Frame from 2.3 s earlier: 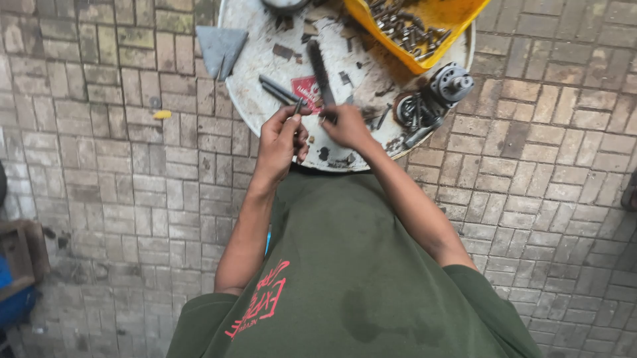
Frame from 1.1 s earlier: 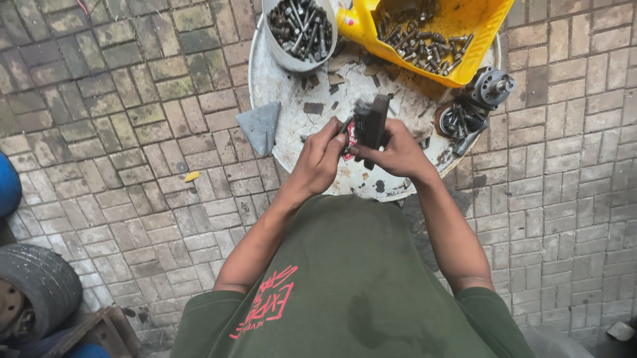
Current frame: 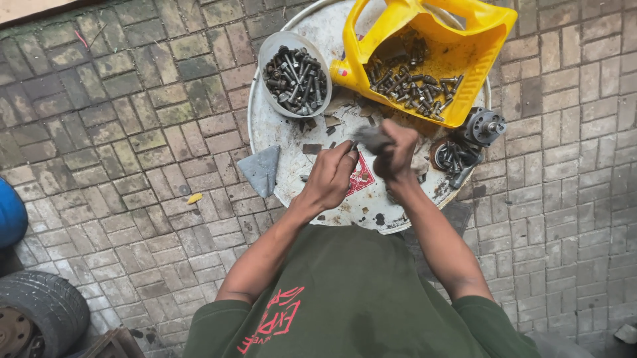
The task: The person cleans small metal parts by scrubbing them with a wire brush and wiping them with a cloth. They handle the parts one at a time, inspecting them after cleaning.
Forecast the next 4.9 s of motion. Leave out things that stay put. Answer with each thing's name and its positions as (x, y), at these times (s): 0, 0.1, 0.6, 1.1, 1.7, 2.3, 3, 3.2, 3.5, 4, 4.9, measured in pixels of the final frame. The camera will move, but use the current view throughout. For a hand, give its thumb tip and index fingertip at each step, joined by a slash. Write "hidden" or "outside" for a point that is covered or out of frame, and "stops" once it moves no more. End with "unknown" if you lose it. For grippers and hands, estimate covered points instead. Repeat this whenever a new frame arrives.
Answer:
wire brush: (374, 140) (389, 123) (396, 107) (420, 116) (433, 91) (443, 115) (440, 221) (437, 223) (442, 242) (449, 249) (442, 269)
small metal rod: (352, 146) (345, 133) (359, 140) (400, 158) (386, 141) (379, 161) (417, 243) (408, 244) (424, 303) (370, 269) (414, 332)
left hand: (352, 154)/(354, 170) (340, 146)/(343, 162) (353, 154)/(353, 172) (388, 168)/(380, 193) (387, 147)/(380, 173) (375, 169)/(369, 189) (414, 258)/(406, 264) (400, 260)/(392, 267) (416, 321)/(407, 317) (360, 290)/(360, 288) (408, 352)/(399, 347)
right hand: (387, 156)/(379, 147) (403, 121)/(386, 129) (414, 116)/(394, 108) (419, 96)/(419, 114) (435, 86)/(411, 99) (452, 113)/(433, 104) (463, 259)/(425, 202) (423, 205)/(434, 186) (440, 213)/(437, 194) (477, 240)/(451, 226) (468, 239)/(442, 205)

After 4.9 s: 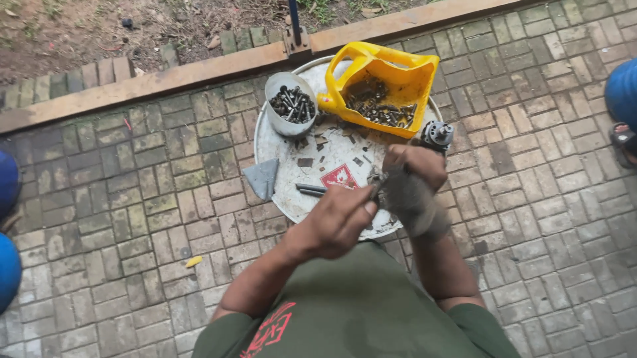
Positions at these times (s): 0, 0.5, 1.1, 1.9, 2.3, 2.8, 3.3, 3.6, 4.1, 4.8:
wire brush: (412, 201) (419, 201) (439, 154) (435, 138) (386, 170) (412, 180) (430, 175) (428, 178) (424, 147) (420, 198)
small metal rod: (376, 189) (376, 193) (366, 175) (364, 153) (365, 158) (360, 145) (370, 150) (363, 145) (371, 178) (383, 194)
left hand: (372, 201)/(369, 219) (367, 203)/(362, 223) (359, 183)/(356, 206) (359, 165)/(362, 184) (364, 163)/(364, 187) (358, 150)/(359, 169) (362, 159)/(365, 178) (359, 153)/(361, 168) (368, 188)/(366, 200) (384, 209)/(381, 218)
right hand: (420, 153)/(403, 151) (407, 171)/(399, 166) (372, 185)/(399, 169) (368, 146)/(390, 151) (377, 175)/(385, 162) (406, 161)/(401, 158) (406, 120)/(406, 136) (429, 189)/(421, 178) (407, 167)/(411, 177) (417, 171)/(408, 164)

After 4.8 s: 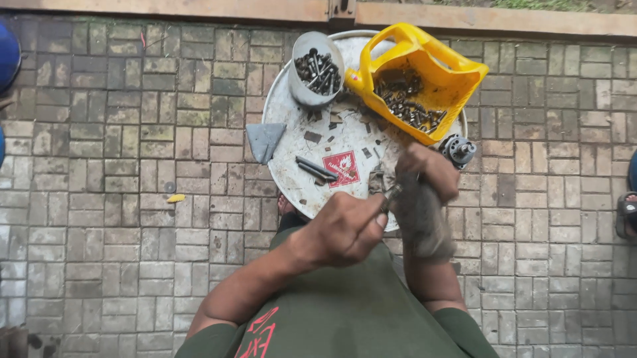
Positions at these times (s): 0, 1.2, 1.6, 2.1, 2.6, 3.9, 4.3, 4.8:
wire brush: (421, 214) (475, 215) (483, 163) (467, 184) (506, 173) (490, 196) (484, 159) (576, 170)
small metal rod: (386, 201) (478, 218) (449, 180) (462, 166) (467, 159) (488, 182) (472, 179) (470, 173)
left hand: (382, 217)/(375, 224) (477, 230)/(464, 241) (448, 190)/(434, 205) (462, 179)/(445, 189) (464, 172)/(447, 187) (487, 190)/(473, 207) (468, 193)/(453, 205) (469, 185)/(451, 193)
right hand: (429, 186)/(421, 174) (491, 188)/(470, 170) (479, 165)/(475, 154) (492, 217)/(455, 171) (529, 174)/(482, 160) (502, 160)/(485, 158) (466, 165)/(481, 156) (469, 173)/(506, 172)

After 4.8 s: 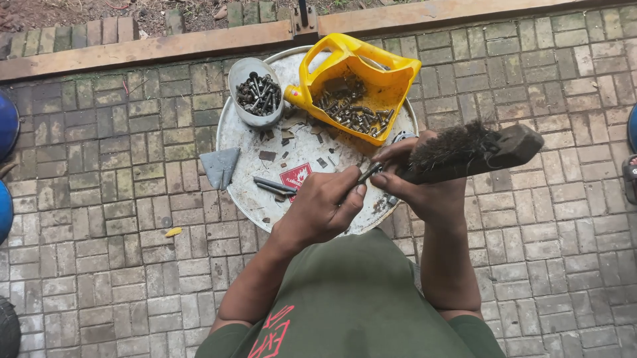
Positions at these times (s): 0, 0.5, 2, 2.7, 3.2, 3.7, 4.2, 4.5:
wire brush: (463, 156) (478, 160) (396, 177) (392, 163) (408, 165) (390, 169) (383, 177) (380, 182)
small metal rod: (367, 174) (375, 181) (366, 178) (368, 164) (358, 165) (363, 177) (361, 159) (365, 165)
left hand: (363, 187)/(355, 197) (368, 186)/(387, 198) (360, 192)/(361, 211) (367, 171)/(365, 189) (352, 174)/(352, 195) (359, 187)/(359, 204) (354, 175)/(351, 191) (360, 177)/(358, 194)
right hand: (369, 174)/(402, 168) (380, 178)/(412, 182) (404, 175)/(396, 151) (420, 190)/(393, 160) (431, 181)/(410, 161) (423, 191)/(397, 162) (401, 177)/(403, 158) (415, 205)/(393, 176)

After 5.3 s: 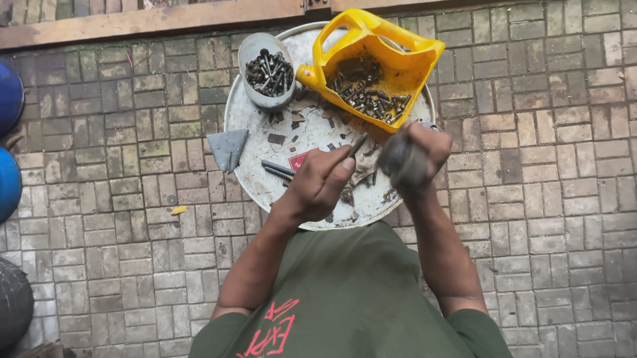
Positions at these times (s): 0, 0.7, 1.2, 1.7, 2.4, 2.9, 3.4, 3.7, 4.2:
wire brush: (404, 163) (336, 137) (323, 153) stops
small metal rod: (355, 148) (310, 157) (295, 159) (311, 156) (347, 189) (344, 222) (352, 228) (357, 231) (333, 202)
dirty beige cloth: (362, 167) (365, 157) (366, 155) (370, 152) (351, 199) (340, 201) (363, 222) (365, 219) (444, 195)
left hand: (354, 166)/(353, 186) (303, 170)/(310, 194) (294, 168)/(297, 194) (308, 164)/(311, 184) (346, 197)/(338, 210) (343, 224)/(326, 223) (344, 193)/(329, 195) (351, 227)/(332, 240) (319, 209)/(294, 216)
right hand: (416, 170)/(403, 158) (334, 143)/(347, 160) (370, 154)/(371, 153) (377, 151)/(379, 151) (348, 188)/(349, 184) (343, 215)/(364, 225) (350, 184)/(379, 209) (359, 239)/(385, 234) (510, 170)/(484, 183)

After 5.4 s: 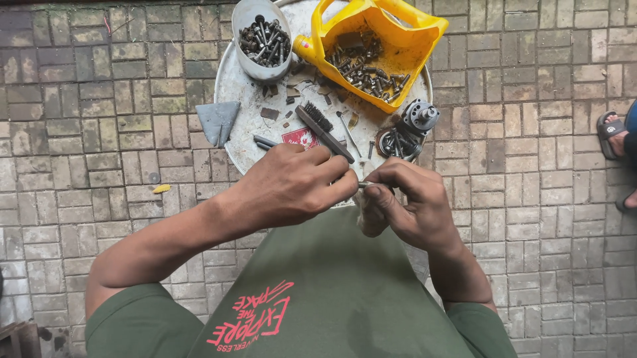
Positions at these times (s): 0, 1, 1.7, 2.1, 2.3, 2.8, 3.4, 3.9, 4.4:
wire brush: (322, 131) (322, 131) (312, 129) (294, 151) (290, 160) (293, 125) (193, 138) (226, 140) (291, 140)
small metal rod: (362, 185) (292, 181) (254, 168) (228, 153) (224, 151) (269, 146) (254, 147) (266, 147) (241, 127)
dirty beige cloth: (372, 213) (352, 65) (352, 65) (338, 75) (335, 88) (320, 93) (278, 86) stops
left hand: (341, 175)/(341, 178) (289, 192)/(300, 194) (252, 179)/(265, 189) (221, 161)/(229, 177) (216, 158)/(224, 175) (261, 144)/(268, 159) (247, 147)/(257, 157) (262, 149)/(269, 158) (221, 136)/(242, 148)
right hand: (367, 183)/(366, 182) (337, 137)/(342, 124) (337, 150)/(341, 143) (310, 166)/(320, 178) (302, 184)/(316, 191) (326, 158)/(312, 157) (260, 150)/(282, 164) (283, 152)/(291, 141) (320, 143)/(333, 144)

